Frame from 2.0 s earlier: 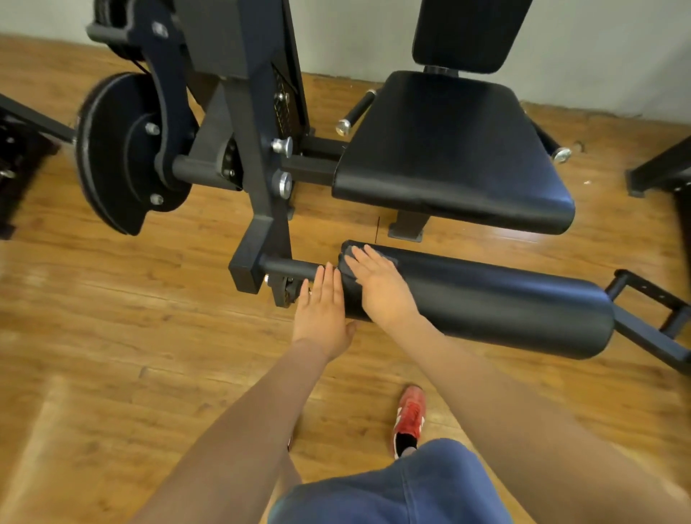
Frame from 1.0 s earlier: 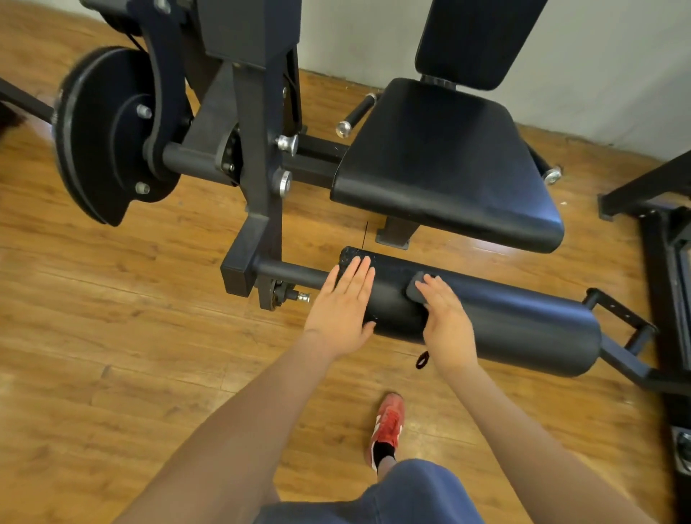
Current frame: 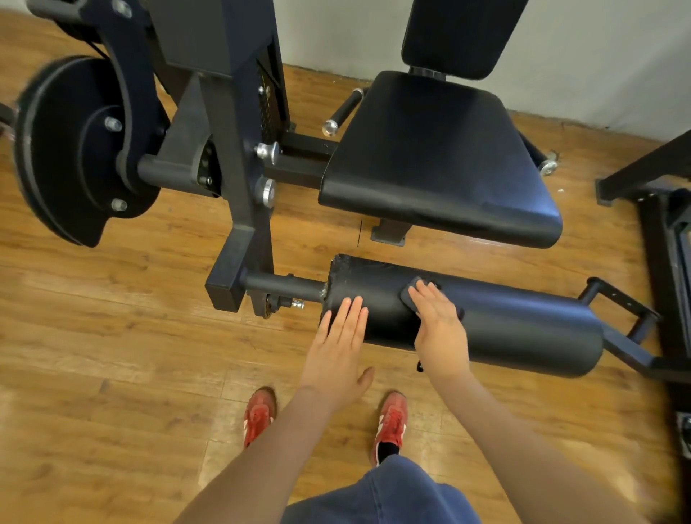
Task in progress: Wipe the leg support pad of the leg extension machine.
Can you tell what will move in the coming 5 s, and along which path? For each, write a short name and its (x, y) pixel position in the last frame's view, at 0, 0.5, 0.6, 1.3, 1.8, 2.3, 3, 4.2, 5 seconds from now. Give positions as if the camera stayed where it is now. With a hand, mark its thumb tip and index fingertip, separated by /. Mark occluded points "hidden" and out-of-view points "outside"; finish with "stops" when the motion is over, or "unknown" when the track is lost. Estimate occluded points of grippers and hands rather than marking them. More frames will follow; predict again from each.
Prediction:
small dark gray cloth: (425, 299) (353, 274) (366, 295) (407, 287) (464, 299) (420, 287) (446, 309) (499, 313) (356, 268)
left hand: (377, 356)/(362, 301) (349, 344)/(315, 296) (351, 346)/(313, 296) (353, 326)/(315, 274) (390, 316)/(364, 262) (395, 331)/(371, 274) (395, 337)/(374, 278) (407, 348)/(387, 288) (359, 343)/(332, 298)
right hand: (425, 323)/(414, 285) (355, 284)/(336, 246) (367, 334)/(341, 289) (411, 306)/(394, 265) (468, 321)/(459, 280) (421, 299)/(412, 259) (433, 331)/(428, 286) (492, 331)/(488, 292) (359, 276)/(334, 243)

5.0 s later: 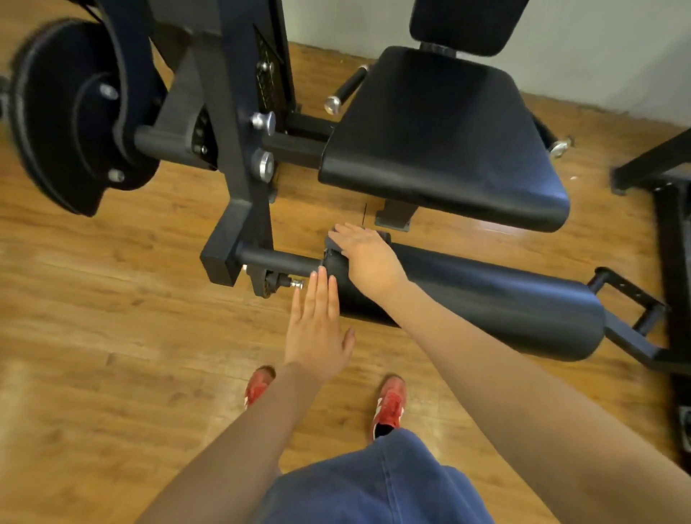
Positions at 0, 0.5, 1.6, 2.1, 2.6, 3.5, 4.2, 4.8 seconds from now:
small dark gray cloth: (351, 244) (340, 248) (467, 277) (438, 278) (555, 303) (574, 310) (454, 281) (444, 265)
left hand: (352, 319)/(325, 272) (347, 318)/(322, 271) (395, 287)/(378, 237) (385, 318)/(371, 261) (397, 313)/(377, 257) (400, 315)/(377, 255) (393, 321)/(373, 264) (397, 292)/(385, 238)
right hand: (354, 252)/(329, 218) (344, 260)/(315, 233) (460, 291)/(458, 259) (425, 293)/(424, 251) (549, 308)/(554, 280) (551, 303)/(575, 283) (441, 299)/(447, 266) (436, 270)/(438, 247)

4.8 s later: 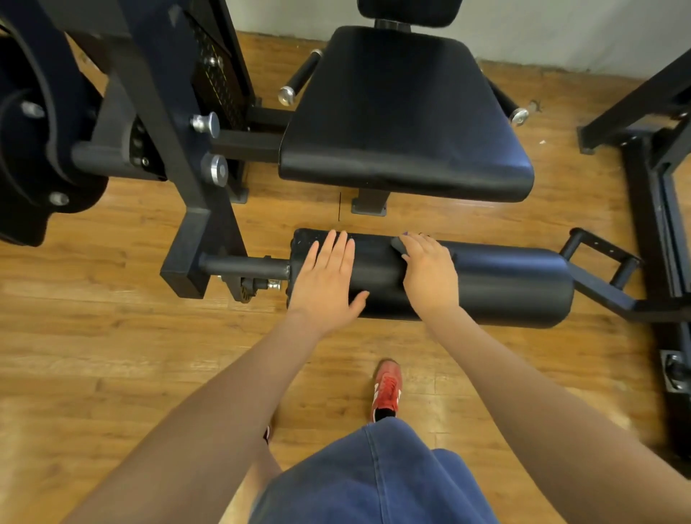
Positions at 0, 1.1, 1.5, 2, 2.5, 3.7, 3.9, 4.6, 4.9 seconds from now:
small dark gray cloth: (412, 250) (348, 255) (337, 261) (318, 255) (369, 251) (478, 283) (475, 283) (543, 280) (405, 261)
left hand: (368, 283)/(349, 230) (329, 319)/(301, 271) (325, 317)/(299, 270) (311, 325)/(297, 277) (349, 289)/(327, 238) (396, 302)/(369, 247) (392, 308)/(366, 253) (396, 304)/(372, 249) (391, 308)/(369, 252)
right hand: (406, 255)/(405, 231) (357, 264)/(331, 235) (345, 281)/(311, 251) (331, 270)/(290, 247) (371, 258)/(354, 228) (472, 305)/(465, 269) (464, 300)/(462, 264) (527, 280)/(535, 254) (399, 275)/(390, 234)

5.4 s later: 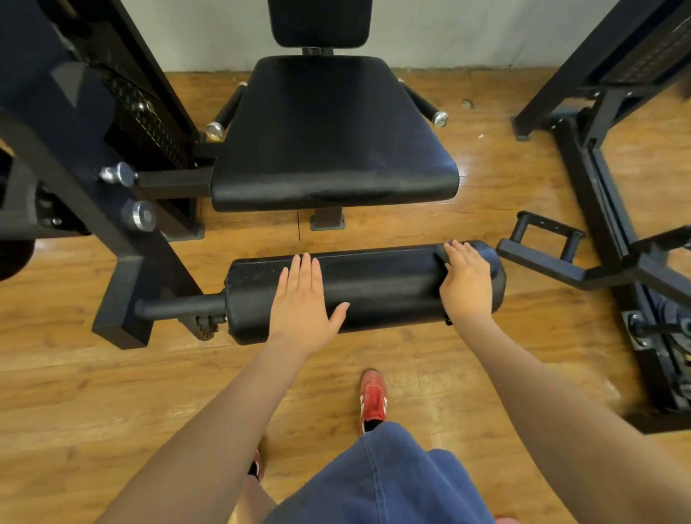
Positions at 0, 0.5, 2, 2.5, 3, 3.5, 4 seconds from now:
small dark gray cloth: (456, 260) (458, 280) (283, 291) (253, 292) (282, 275) (268, 272) (261, 266)
left hand: (346, 294)/(314, 250) (342, 329)/(314, 283) (267, 351)/(226, 307) (269, 359)/(243, 309) (276, 327)/(238, 280) (279, 348)/(239, 301) (273, 349)/(239, 300)
right hand: (451, 265)/(450, 241) (449, 290)/(453, 264) (297, 314)/(260, 286) (260, 306)/(225, 282) (283, 284)/(267, 257) (273, 277)/(252, 250) (266, 271)/(239, 249)

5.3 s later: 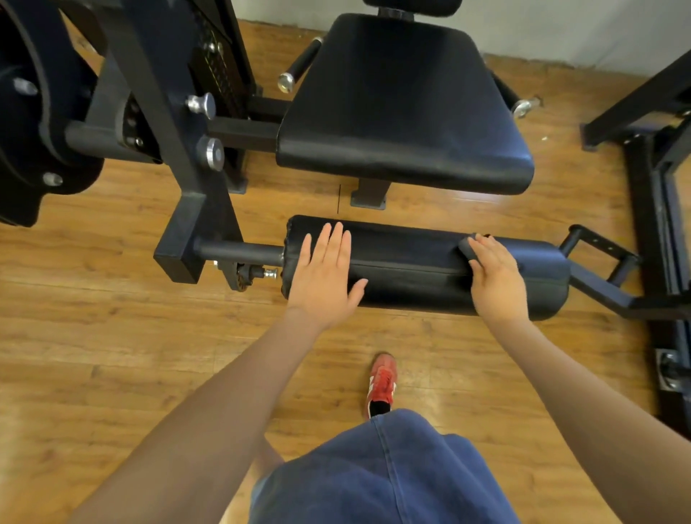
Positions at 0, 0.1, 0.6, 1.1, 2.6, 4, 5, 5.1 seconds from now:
small dark gray cloth: (478, 252) (481, 264) (372, 252) (552, 271) (458, 268) (446, 305) (317, 265) (300, 257)
left hand: (367, 271)/(345, 222) (367, 283)/(343, 230) (360, 302)/(340, 252) (363, 299)/(344, 250) (371, 275)/(352, 236) (357, 302)/(347, 274) (323, 306)/(294, 282) (323, 306)/(294, 281)
right hand: (475, 258)/(473, 237) (474, 270)/(474, 247) (359, 268)/(345, 229) (546, 276)/(550, 248) (441, 262)/(444, 248) (429, 309)/(441, 296) (321, 271)/(298, 245) (303, 262)/(281, 236)

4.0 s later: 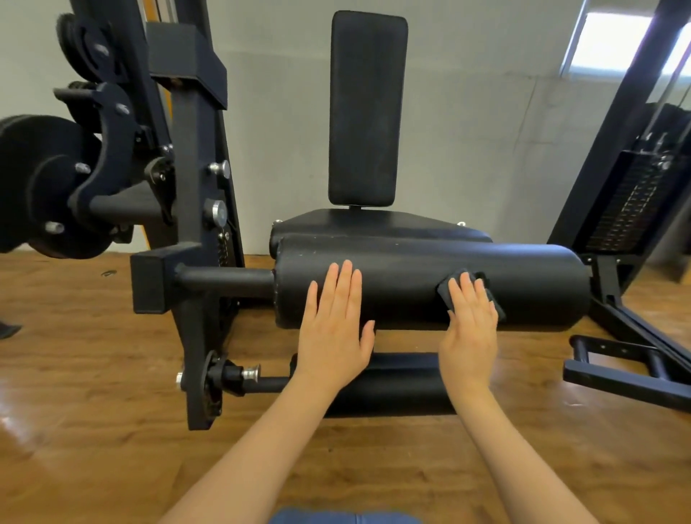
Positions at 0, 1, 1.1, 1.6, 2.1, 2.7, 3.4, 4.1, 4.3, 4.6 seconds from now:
small dark gray cloth: (468, 295) (315, 242) (297, 240) (357, 252) (472, 256) (452, 260) (380, 250) (336, 244) (335, 261) (296, 248)
left hand: (365, 324)/(348, 271) (322, 340)/(289, 276) (322, 341)/(289, 277) (321, 344)/(290, 279) (336, 302)/(308, 252) (343, 295)/(313, 252) (338, 307)/(310, 263) (323, 310)/(288, 267) (320, 313)/(290, 269) (318, 315)/(290, 270)
right hand: (453, 317)/(457, 280) (319, 246)/(295, 220) (299, 239)/(278, 217) (344, 259)/(336, 229) (466, 262)/(462, 239) (449, 269)/(443, 246) (368, 261)/(354, 247) (336, 246)/(315, 223) (337, 272)/(302, 240) (299, 245)/(280, 231)

